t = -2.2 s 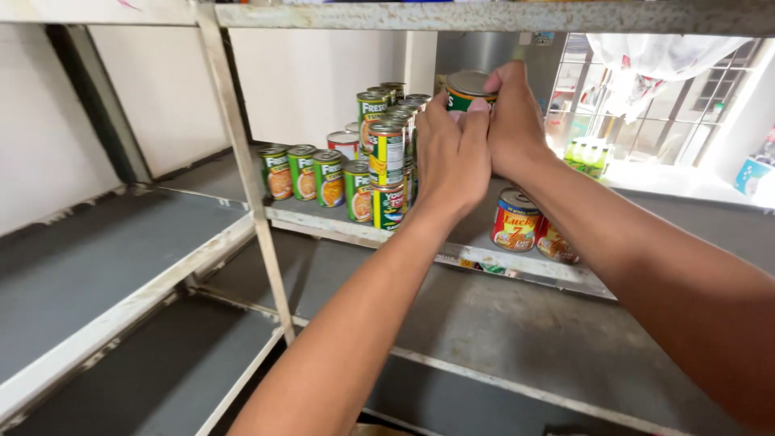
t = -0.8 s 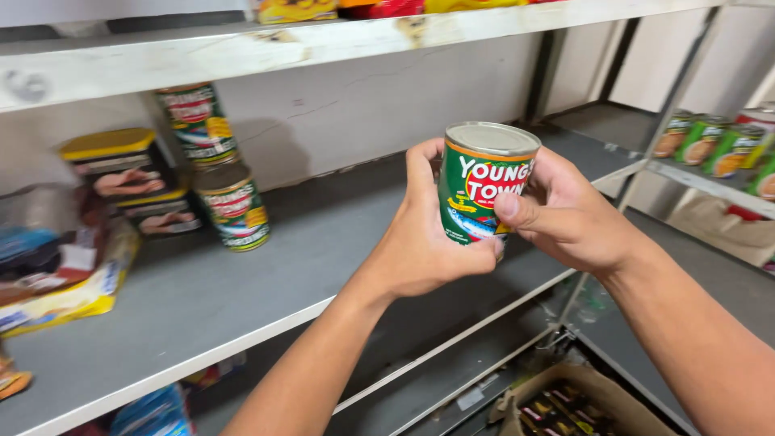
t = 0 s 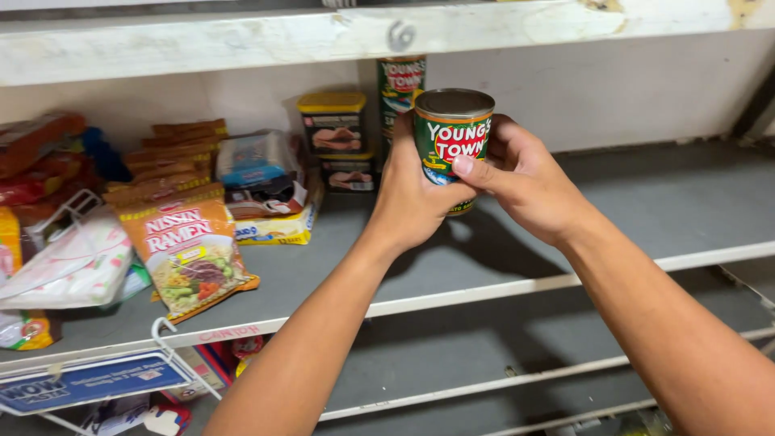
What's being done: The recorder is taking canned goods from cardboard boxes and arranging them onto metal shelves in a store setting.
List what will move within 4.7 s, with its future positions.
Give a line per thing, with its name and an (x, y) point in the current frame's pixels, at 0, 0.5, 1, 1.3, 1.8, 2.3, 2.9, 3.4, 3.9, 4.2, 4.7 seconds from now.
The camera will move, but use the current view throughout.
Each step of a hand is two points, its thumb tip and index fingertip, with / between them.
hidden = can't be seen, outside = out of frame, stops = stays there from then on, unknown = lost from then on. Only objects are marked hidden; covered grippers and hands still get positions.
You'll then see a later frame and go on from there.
green Young's Town sardine can: (452, 143) (423, 108) (417, 106) (418, 112) (413, 112) (413, 112) (414, 112) (413, 116) (415, 113) (417, 116) (443, 121)
green Young's Town sardine can: (458, 200) (458, 200) (458, 200) (458, 200) (458, 200) (458, 200) (458, 200) (413, 191) (416, 190) (419, 191) (427, 185)
left hand: (476, 184)/(432, 114) (446, 131)/(408, 78) (436, 120)/(388, 68) (440, 141)/(390, 75) (425, 161)/(407, 118) (415, 159)/(401, 129) (413, 158)/(398, 134) (424, 171)/(406, 132) (427, 180)/(397, 128) (429, 186)/(396, 135) (521, 165)/(522, 156)
right hand: (462, 161)/(452, 129) (432, 108)/(426, 95) (425, 100)/(420, 87) (426, 117)/(419, 100) (428, 141)/(421, 135) (425, 143)/(419, 134) (425, 149)/(420, 132) (411, 202)/(420, 145) (413, 206)/(425, 147) (413, 211)/(419, 156) (515, 201)/(518, 162)

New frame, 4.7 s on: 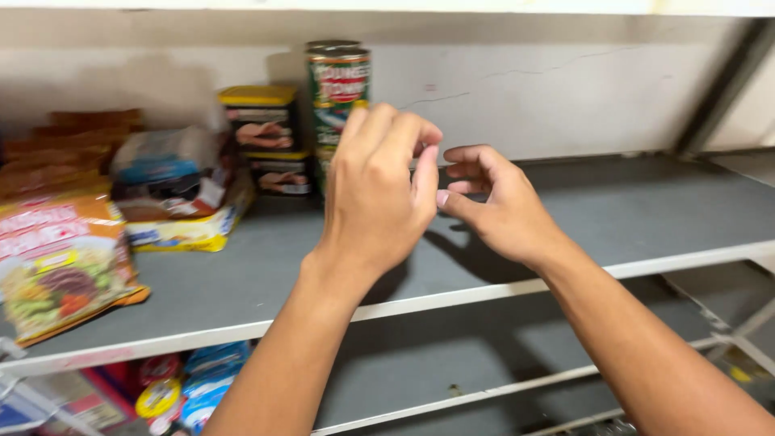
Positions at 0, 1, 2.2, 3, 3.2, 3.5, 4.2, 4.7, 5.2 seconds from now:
green Young's Town sardine can: hidden outside outside outside outside outside outside (458, 217) (339, 211)
left hand: (430, 154)/(429, 142) outside outside outside outside outside outside (485, 247)/(426, 142) (363, 240)/(326, 162)
right hand: (440, 199)/(446, 159) outside outside outside outside outside outside (483, 202)/(447, 168) (350, 215)/(344, 181)

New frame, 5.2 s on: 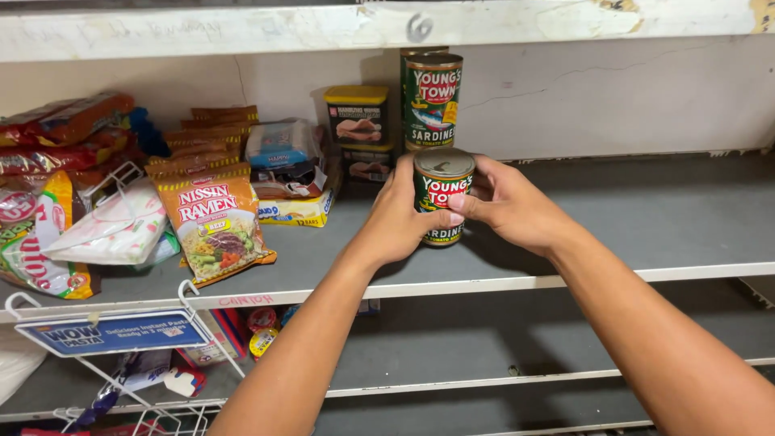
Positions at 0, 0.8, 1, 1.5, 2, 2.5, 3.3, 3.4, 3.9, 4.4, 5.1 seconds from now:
left hand: (459, 222)/(430, 157) (440, 224)/(413, 150) (436, 224)/(417, 154) (446, 225)/(419, 167) (443, 229)/(421, 169) (454, 238)/(417, 161) (446, 237)/(422, 168) (446, 239)/(422, 167) (442, 237)/(392, 155) (738, 250)/(720, 228) outside
right hand: (450, 201)/(443, 173) (435, 227)/(436, 167) (439, 225)/(441, 173) (442, 224)/(446, 185) (440, 223)/(450, 178) (424, 221)/(427, 176) (425, 223)/(428, 188) (424, 224)/(426, 186) (445, 211)/(467, 162) (740, 218)/(747, 185) outside

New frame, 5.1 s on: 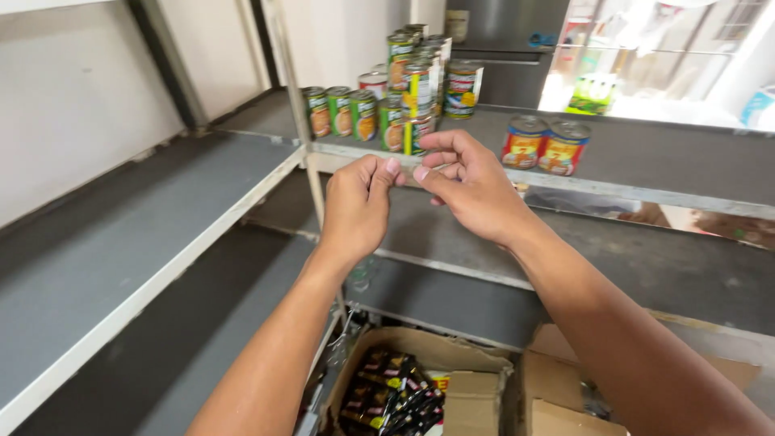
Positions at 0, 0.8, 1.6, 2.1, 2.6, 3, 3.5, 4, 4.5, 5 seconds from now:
green Young's Town sardine can: (461, 91) (461, 91) (461, 91) (471, 79) (470, 83) (492, 65) (485, 96) (142, 279) hidden hidden
left hand: (398, 165)/(401, 184) (478, 134)/(481, 106) (480, 120)/(480, 81) (486, 122)/(483, 87) (483, 111)/(479, 112) (496, 95)/(482, 74) (488, 156)/(449, 101) (285, 316)/(243, 222) unknown
right hand: (418, 175)/(421, 148) (478, 106)/(484, 72) (458, 75)/(476, 44) (465, 82)/(473, 64) (462, 89)/(480, 55) (470, 63)/(497, 19) (481, 104)/(496, 45) (248, 234)/(256, 142) unknown

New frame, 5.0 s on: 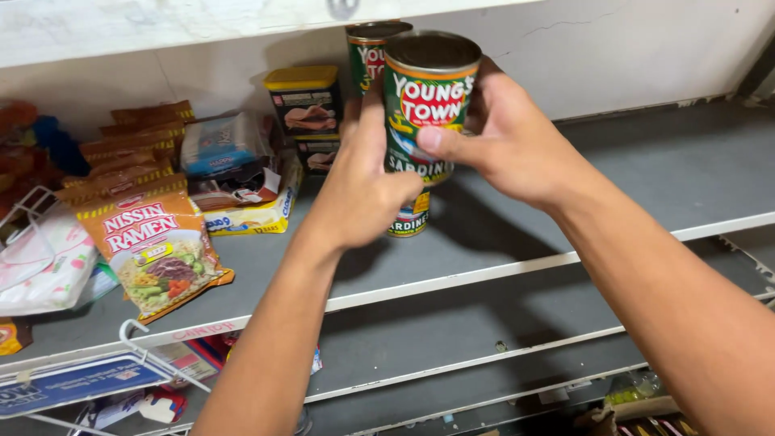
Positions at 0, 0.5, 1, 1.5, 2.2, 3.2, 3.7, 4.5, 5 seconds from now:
green Young's Town sardine can: (427, 109) (404, 101) (392, 100) (396, 99) (397, 101) hidden hidden hidden hidden
left hand: (416, 178)/(394, 86) (400, 165)/(356, 75) (401, 160)/(377, 128) (391, 158)/(374, 122) (367, 136)/(360, 113) outside unknown
right hand: (420, 138)/(423, 77) (394, 122)/(402, 63) (396, 153)/(400, 110) (399, 165)/(402, 124) (429, 130)/(404, 114) outside unknown

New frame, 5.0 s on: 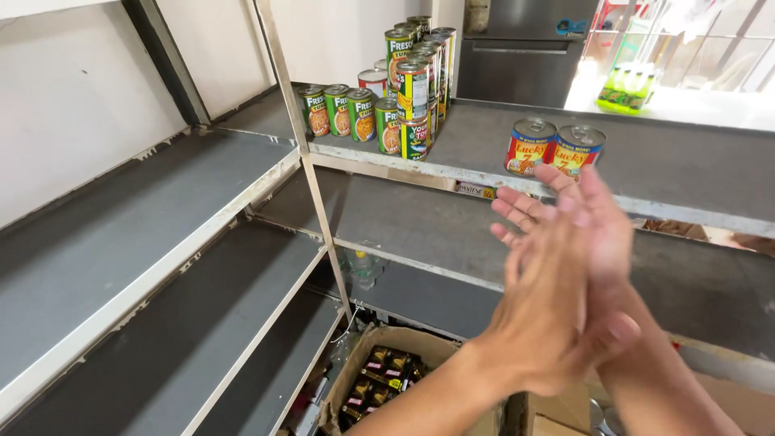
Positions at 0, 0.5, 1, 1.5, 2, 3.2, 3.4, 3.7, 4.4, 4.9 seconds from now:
Nescafe cardboard box of cans: (593, 412) (593, 412) (593, 412) (593, 412) (593, 412) (593, 412) (593, 412) outside outside outside
left hand: (626, 314)/(565, 219) (533, 264)/(542, 215) (400, 294)/(395, 271) outside/(348, 424) outside outside outside outside/(677, 433) outside outside
right hand: (585, 167)/(531, 168) (559, 161)/(495, 178) (404, 217)/(366, 236) outside/(430, 413) outside outside outside outside outside outside

